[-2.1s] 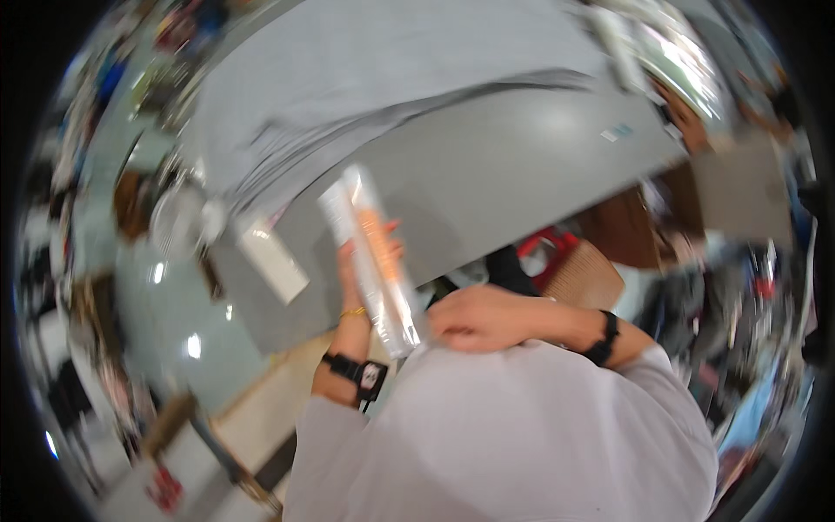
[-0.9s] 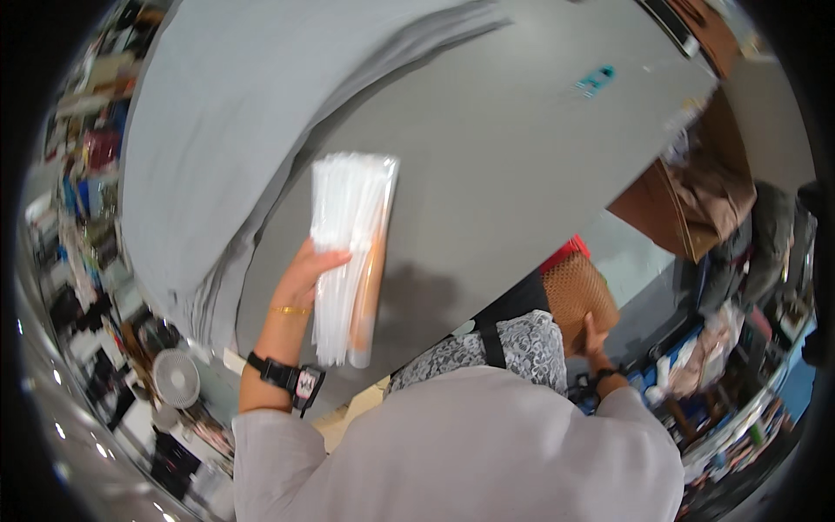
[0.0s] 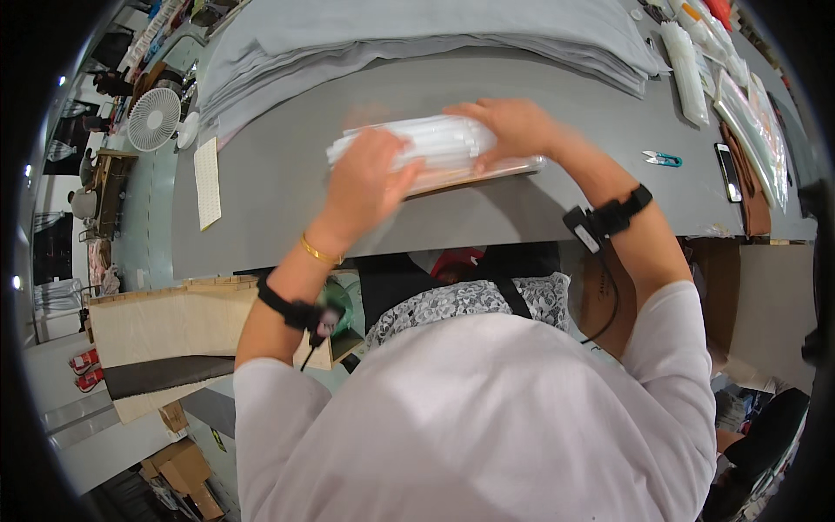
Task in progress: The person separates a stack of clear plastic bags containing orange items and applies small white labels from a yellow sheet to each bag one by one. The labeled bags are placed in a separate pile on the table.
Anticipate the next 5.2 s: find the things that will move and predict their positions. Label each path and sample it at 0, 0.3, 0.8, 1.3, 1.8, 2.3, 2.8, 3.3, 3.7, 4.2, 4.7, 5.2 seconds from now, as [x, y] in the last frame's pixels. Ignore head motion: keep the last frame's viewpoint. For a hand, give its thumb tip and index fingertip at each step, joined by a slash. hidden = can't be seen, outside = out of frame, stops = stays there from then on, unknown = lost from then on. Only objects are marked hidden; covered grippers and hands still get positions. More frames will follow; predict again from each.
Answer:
bundle of clear plastic bags with orange print: [437, 154] [439, 157] [444, 161] [445, 162] [440, 177] [440, 200] [388, 199] [319, 201] [325, 192] [321, 197] [263, 156] [311, 170]
left hand: [420, 177]/[408, 142] [439, 198]/[432, 159] [446, 196]/[439, 154] [451, 200]/[442, 172] [429, 219]/[433, 202] [428, 252]/[436, 234] [342, 276]/[331, 266] [300, 263]/[335, 222] [288, 235]/[284, 208] [288, 230]/[297, 232] [266, 214]/[276, 205] [298, 207]/[307, 183]
right hand: [483, 175]/[449, 112] [476, 149]/[470, 119] [469, 147]/[475, 123] [470, 150]/[466, 125] [460, 161]/[462, 148] [462, 165]/[463, 156] [399, 67]/outside [311, 204]/[306, 176] [348, 86]/[349, 103] [384, 118]/[374, 111] [313, 93]/[310, 90] [319, 111]/[314, 126]

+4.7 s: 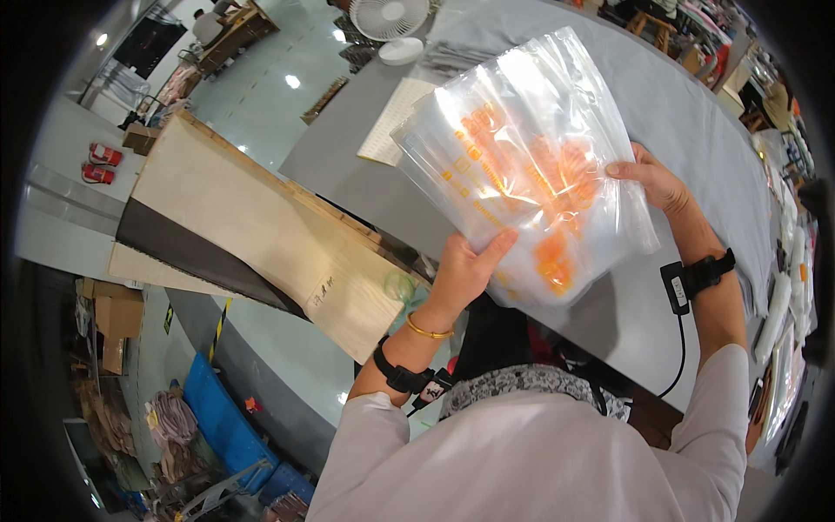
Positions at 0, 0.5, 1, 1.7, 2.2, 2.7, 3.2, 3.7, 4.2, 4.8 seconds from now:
bundle of clear plastic bags with orange print: [528, 170] [530, 209] [567, 200] [566, 189] stops
bundle of clear plastic bags with orange print: [775, 311] [775, 311] [775, 311] [776, 306] [679, 283] [594, 290] [553, 291] [602, 265] [589, 405] [646, 325]
thin yellow rubber band: hidden hidden hidden hidden [675, 243] [623, 252] [604, 310] hidden hidden hidden
left hand: [514, 231]/[516, 226] [495, 228]/[522, 218] [531, 261]/[555, 229] [524, 236]/[533, 212] [692, 266]/[668, 215] [619, 280]/[602, 222] [539, 251]/[568, 236] [580, 203]/[601, 198] [622, 389]/[622, 373] [628, 297]/[625, 269]
right hand: [608, 168]/[589, 152] [566, 166]/[553, 173] [554, 189]/[540, 158] [759, 324]/[775, 327] [668, 324]/[694, 296] [644, 272]/[644, 277] [609, 359]/[610, 359] [627, 432]/[632, 436] [611, 401]/[605, 346] [654, 345]/[635, 324]

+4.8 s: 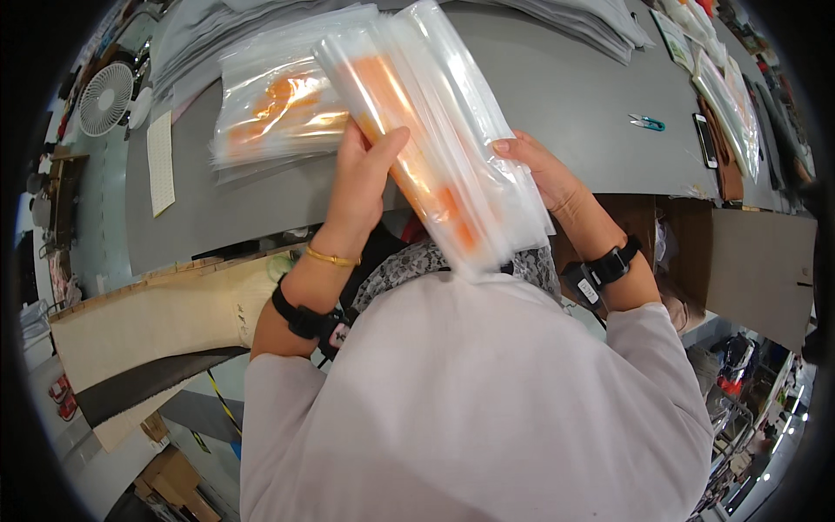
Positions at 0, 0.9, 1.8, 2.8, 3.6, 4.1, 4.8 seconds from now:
bundle of clear plastic bags with orange print: [437, 141] hidden [386, 156] [422, 126] [269, 86] [269, 86] [267, 108]
left hand: [400, 129]/[390, 104] [338, 131]/[321, 99] [346, 133]/[352, 97] [418, 162]/[418, 128] [290, 143]/[307, 116] [327, 157]/[343, 127] [247, 148]/[251, 146]

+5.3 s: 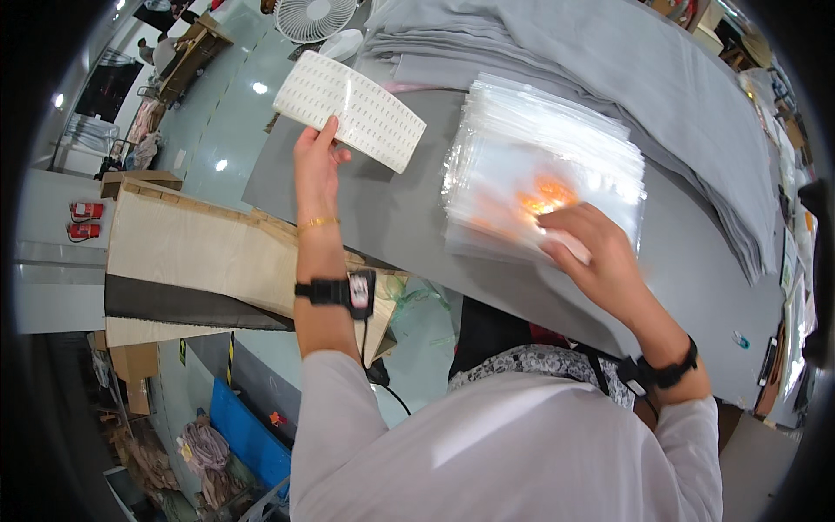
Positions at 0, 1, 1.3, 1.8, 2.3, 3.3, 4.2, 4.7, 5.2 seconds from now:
bundle of clear plastic bags with orange print: [545, 176] [544, 201] stops
sheet of white labels with yellow backing: [350, 111] [568, 234] [605, 286] [613, 228] [628, 251] [649, 325] [585, 322] [553, 344] [557, 338]
left hand: [334, 118]/[338, 119] [497, 236]/[493, 208] [502, 246]/[488, 183] [565, 280]/[592, 262] [569, 266]/[574, 229] [585, 279]/[600, 227] [583, 281]/[572, 266] [580, 307]/[576, 315] [579, 303]/[573, 308]
right hand: [546, 249]/[545, 226] [649, 267]/[652, 261] [703, 221]/[695, 214] [699, 237]/[690, 221] [665, 305]/[676, 270] [692, 317]/[690, 305] [624, 278]/[628, 275] [596, 317]/[604, 299] [611, 311]/[615, 303]

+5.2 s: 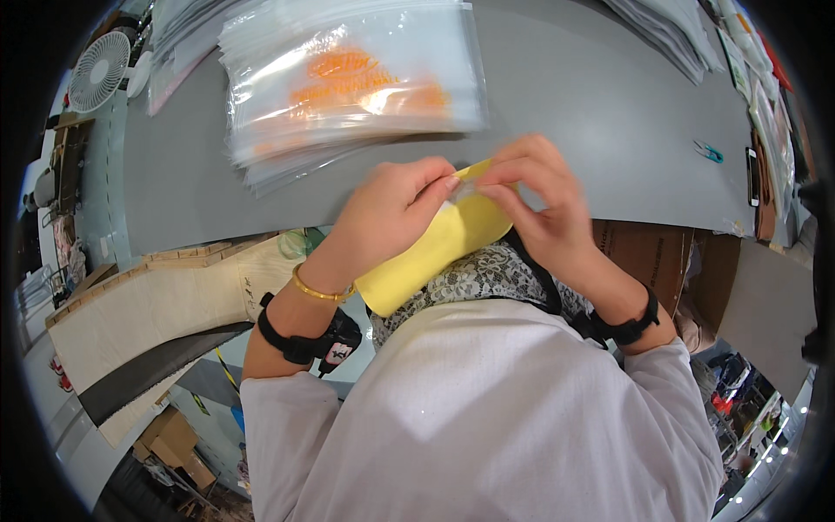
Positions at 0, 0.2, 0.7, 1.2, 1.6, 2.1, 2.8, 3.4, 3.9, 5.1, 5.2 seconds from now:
sheet of white labels with yellow backing: [433, 243] [445, 196] [441, 213] [453, 214] [457, 213] [454, 225] [441, 219] [434, 228] [465, 218] [474, 218] [474, 219]
single clear bag with orange print: hidden hidden [353, 94] [353, 94] [353, 94] [430, 70] [579, 58] stops
small white label: [470, 185] [479, 77] [433, 102] [458, 120] [501, 110] [542, 103] hidden hidden hidden hidden hidden
small white label: hidden hidden hidden hidden hidden hidden hidden [455, 178] [470, 129] [486, 131] [489, 130]
left hand: [447, 185]/[447, 194] [430, 156]/[428, 148] [426, 188]/[429, 183] [441, 193]/[443, 186] [445, 191]/[442, 186] [437, 199]/[431, 201] [441, 176]/[441, 172] [446, 180]/[448, 176] [446, 192]/[451, 181] [458, 188]/[466, 178] [461, 188]/[467, 177]
right hand: [491, 179]/[489, 167] [489, 86]/[481, 85] [444, 94]/[441, 99] [464, 120]/[469, 122] [477, 94]/[499, 84] [552, 62]/[556, 73] [473, 180]/[474, 153] [470, 187]/[469, 177] [482, 126]/[488, 126] [490, 130]/[505, 119] [502, 104]/[522, 97]

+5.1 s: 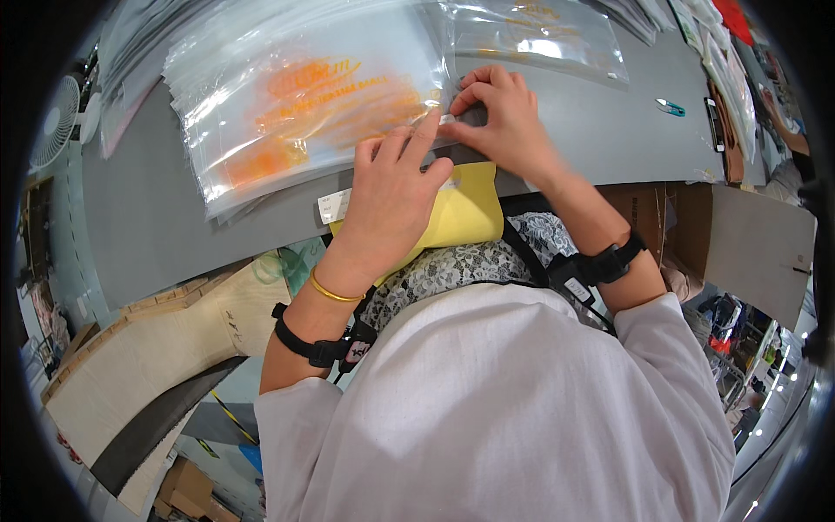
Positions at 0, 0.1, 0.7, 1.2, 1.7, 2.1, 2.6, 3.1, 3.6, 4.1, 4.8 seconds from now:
sheet of white labels with yellow backing: [450, 209] [451, 211] [448, 227] [432, 208] [415, 236] [413, 242] [449, 220] stops
single clear bag with orange print: [318, 94] [318, 94] [318, 99] [495, 32] [511, 40] [511, 40] [511, 40] [511, 40] [511, 40] [532, 37] [570, 44]
single clear bag with orange print: hidden hidden hidden [318, 115] [318, 115] [318, 115] [318, 115] [318, 115] [318, 115] [318, 115] [348, 93]
small white label: hidden hidden hidden hidden hidden [436, 189] [428, 133] [441, 141] [438, 147] [442, 154] [474, 107]
left hand: [428, 182]/[434, 171] [430, 181]/[435, 170] [425, 201]/[420, 196] [415, 186]/[408, 183] [432, 201]/[425, 195] [433, 201]/[426, 197] [411, 226]/[411, 220] [417, 222]/[421, 210] [422, 221]/[426, 210] [426, 223]/[421, 220] [412, 225]/[404, 226]
right hand: [450, 118]/[464, 105] [459, 91]/[478, 80] [426, 71]/[443, 64] [533, 3]/outside [447, 174]/[451, 155] [446, 194]/[451, 184] [437, 132]/[439, 132] [449, 138]/[453, 140] [445, 147]/[453, 145] [491, 61]/[524, 13] [453, 42]/[466, 37]

